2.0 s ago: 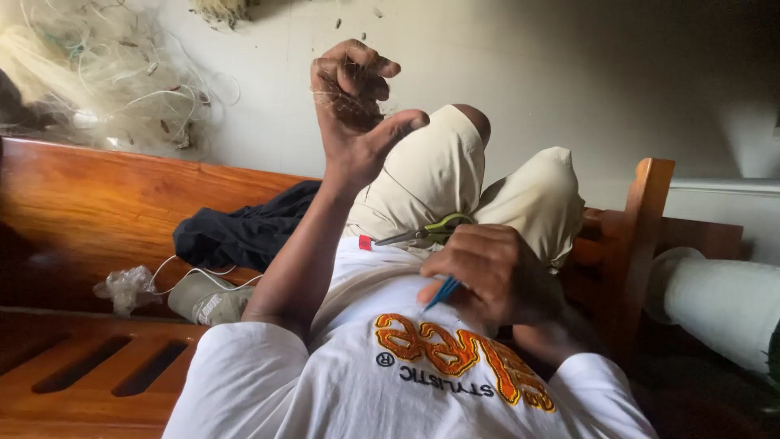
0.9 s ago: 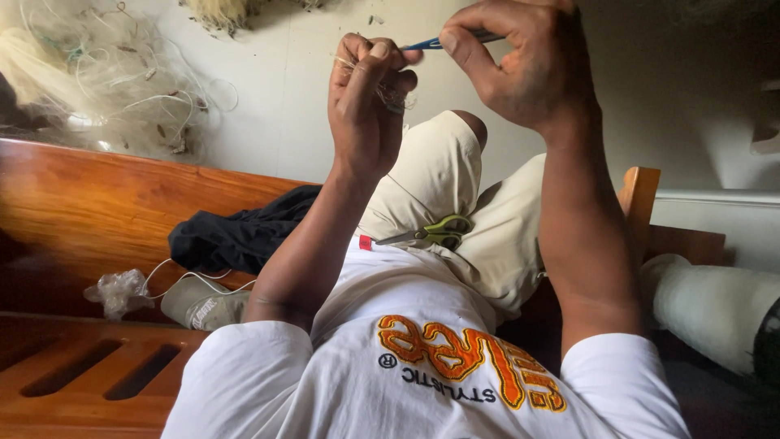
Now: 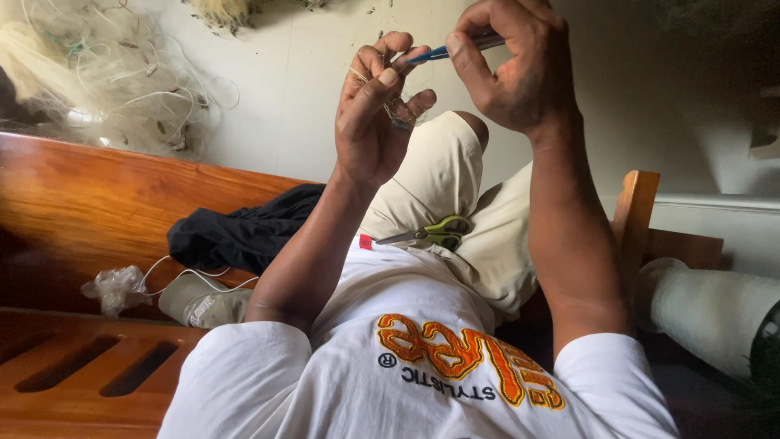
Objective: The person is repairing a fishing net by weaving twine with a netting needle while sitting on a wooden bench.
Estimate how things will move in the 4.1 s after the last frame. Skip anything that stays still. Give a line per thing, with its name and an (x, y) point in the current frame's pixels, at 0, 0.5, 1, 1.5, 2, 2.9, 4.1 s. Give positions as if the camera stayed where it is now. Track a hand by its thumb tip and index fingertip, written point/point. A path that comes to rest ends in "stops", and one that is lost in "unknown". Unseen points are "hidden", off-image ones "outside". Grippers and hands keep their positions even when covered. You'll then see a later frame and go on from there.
blue netting needle: (451, 50) (420, 50) (485, 45) (548, 41) (481, 102) (480, 257) (412, 235)
fishing net section with twine and small weights: (392, 107) (388, 83) (352, 66) (341, 83) (332, 106) (335, 104) (316, 100)
left hand: (394, 75)/(383, 79) (417, 80)/(398, 78) (414, 49)/(361, 66) (380, 60)/(354, 83) (370, 93)/(353, 110) (377, 87)/(357, 110) (360, 86)/(319, 102)
right hand: (455, 39)/(465, 44) (423, 45)/(411, 42) (763, 44)/(692, 51) (500, 70)/(539, 23) (456, 110)/(456, 107) (449, 254)/(437, 244) (412, 229)/(387, 219)

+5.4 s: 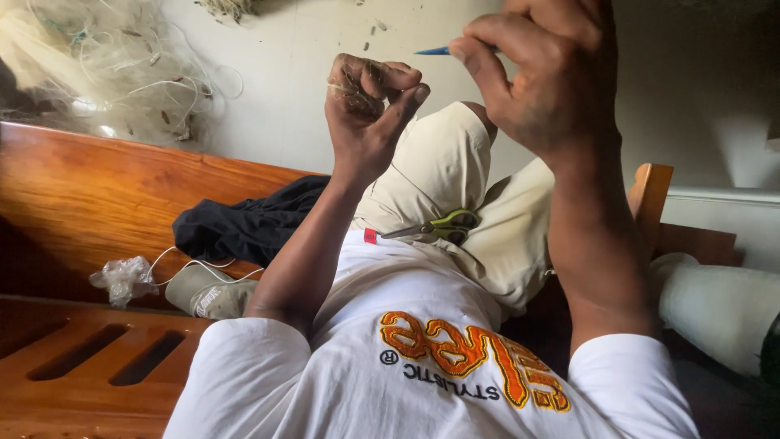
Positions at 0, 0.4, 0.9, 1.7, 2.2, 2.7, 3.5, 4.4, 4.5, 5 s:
blue netting needle: (446, 51) (452, 58) (436, 69) (399, 86) (368, 332) (450, 76) (592, 82) (385, 188) (386, 188) (403, 233)
fishing net section with twine and small weights: (355, 94) (356, 99) (364, 96) (375, 75) (370, 68) (364, 90) (367, 84) (354, 78) (351, 79) (350, 84)
left hand: (420, 90)/(374, 95) (418, 99)/(373, 101) (424, 102)/(379, 96) (425, 93)/(400, 77) (416, 63)/(379, 63) (393, 103)/(375, 88) (383, 73)/(391, 78) (419, 76)/(361, 79) (413, 71)/(357, 82) (405, 73)/(360, 85)
right hand: (453, 40)/(474, 44) (446, 48)/(469, 55) (448, 39)/(451, 56) (397, 91)/(393, 73) (389, 318)/(359, 325) (462, 76)/(458, 71) (537, 97)/(508, 111) (381, 183)/(357, 161) (383, 184)/(357, 161) (399, 218)/(368, 203)

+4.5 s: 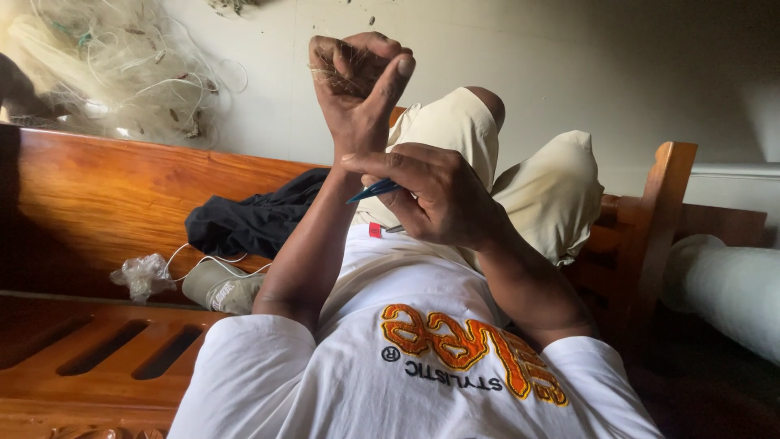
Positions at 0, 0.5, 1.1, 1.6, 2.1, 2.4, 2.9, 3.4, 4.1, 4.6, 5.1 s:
blue netting needle: (381, 187) (401, 233) (413, 254) (413, 258) (421, 255) (428, 249) (427, 237) (447, 247) (449, 63) (442, 50) (401, 46)
fishing net section with twine and small weights: (340, 73) (340, 78) (349, 93) (357, 98) (353, 96) (353, 93) (351, 91) (353, 84) (357, 73) (365, 63) (404, 78)
left hand: (405, 61)/(347, 76) (397, 63)/(351, 78) (404, 86)/(362, 90) (411, 91)/(375, 96) (404, 98)/(364, 96) (390, 92)/(362, 94) (384, 82)/(361, 92) (387, 75)/(368, 86) (377, 56)/(380, 75) (395, 47)/(393, 64) (399, 36)/(408, 60)
right hand: (379, 182)/(349, 160) (397, 217)/(362, 203) (411, 239)/(376, 221) (410, 227)/(360, 227) (428, 248)/(382, 229) (429, 242)/(390, 225) (432, 234)/(393, 217) (450, 240)/(400, 222) (463, 50)/(462, 42) (453, 35)/(457, 49) (415, 47)/(397, 24)

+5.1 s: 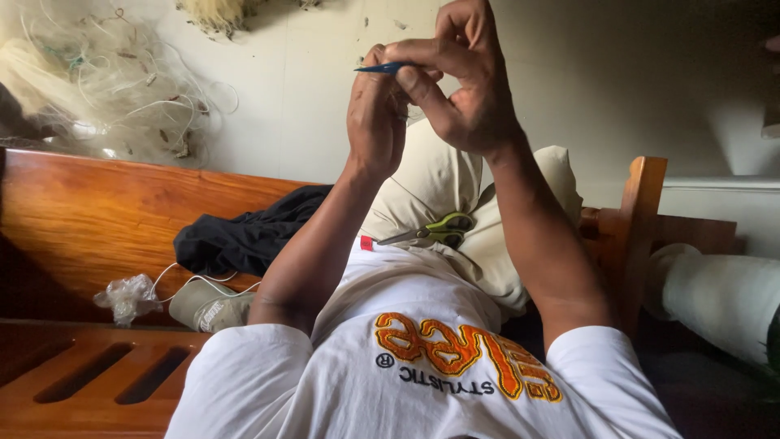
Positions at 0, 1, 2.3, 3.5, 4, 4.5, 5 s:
blue netting needle: (392, 68) (496, 51) (438, 30) (432, 264) (411, 232) (426, 217) (459, 107)
fishing net section with twine and small weights: (395, 98) (350, 102) (351, 96) (367, 108) (322, 99) (342, 95) (398, 108)
left hand: (390, 60)/(398, 81) (394, 84)/(366, 101) (392, 82)/(367, 96) (404, 99)/(379, 114) (366, 88)/(330, 108) (383, 87)/(345, 95) (385, 81)/(384, 86)
right hand: (405, 69)/(389, 49) (462, 82)/(478, 29) (418, 39)/(452, 45) (445, 259)/(405, 250) (407, 231)/(391, 221) (411, 218)/(404, 208) (474, 109)/(473, 93)

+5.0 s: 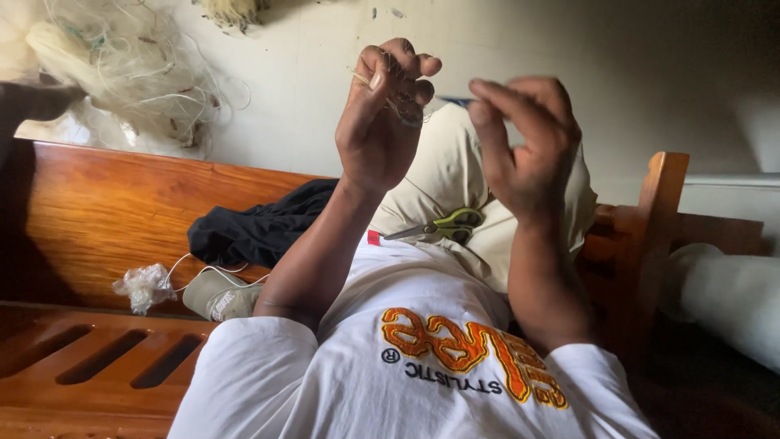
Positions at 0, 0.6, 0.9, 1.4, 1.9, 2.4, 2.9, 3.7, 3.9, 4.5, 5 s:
blue netting needle: (463, 101) (446, 95) (451, 94) (419, 86) (361, 299) (399, 261) (399, 250) (450, 151) (451, 82) (462, 164) (471, 227)
fishing net section with twine and small weights: (400, 102) (411, 112) (406, 110) (387, 88) (371, 75) (336, 81) (282, 89) (348, 105) (348, 104) (344, 103) (354, 107)
left hand: (387, 74)/(386, 80) (398, 82)/(407, 89) (395, 86)/(398, 93) (409, 91)/(423, 82) (367, 77)/(365, 67) (383, 83)/(347, 91) (319, 64)/(289, 92) (393, 110)/(360, 107) (396, 107)/(364, 112) (383, 121)/(361, 104) (382, 123)/(371, 116)
right hand: (478, 104)/(478, 87) (456, 90)/(457, 98) (456, 93)/(461, 90) (424, 92)/(422, 63) (365, 303)/(352, 289) (402, 272)/(400, 264) (400, 261)/(397, 252) (482, 146)/(456, 133) (471, 69)/(442, 72) (407, 168)/(387, 156) (472, 209)/(457, 207)

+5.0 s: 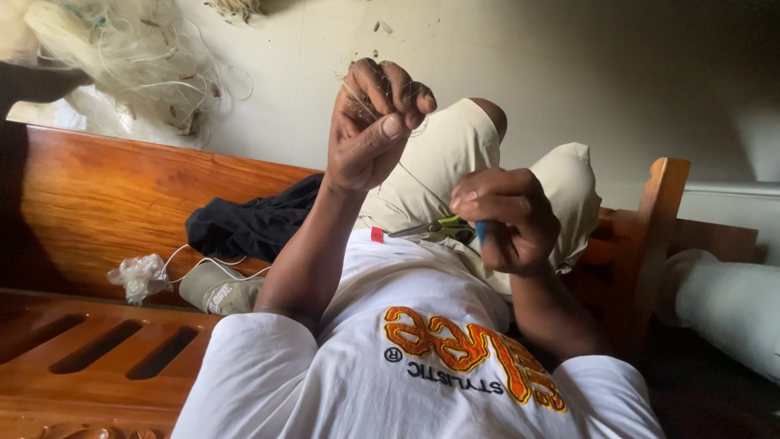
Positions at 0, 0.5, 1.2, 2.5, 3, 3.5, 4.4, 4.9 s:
blue netting needle: (481, 229) (467, 235) (451, 241) (558, 254) (457, 266) (432, 82) (409, 73) (390, 78)
fishing net section with twine and small weights: (368, 104) (365, 107) (356, 105) (351, 103) (345, 109) (363, 107) (372, 105) (373, 99)
left hand: (397, 121)/(385, 113) (404, 130)/(381, 121) (403, 126)/(374, 118) (396, 115)/(367, 115) (408, 126)/(369, 110) (347, 77)/(341, 88) (358, 61)/(354, 88) (376, 65)/(371, 81)
right hand: (483, 211)/(468, 209) (490, 331)/(481, 329) (433, 248)/(421, 235) (502, 239)/(490, 243) (435, 298)/(411, 241) (446, 78)/(436, 63) (420, 64)/(415, 62) (392, 97)/(397, 53)

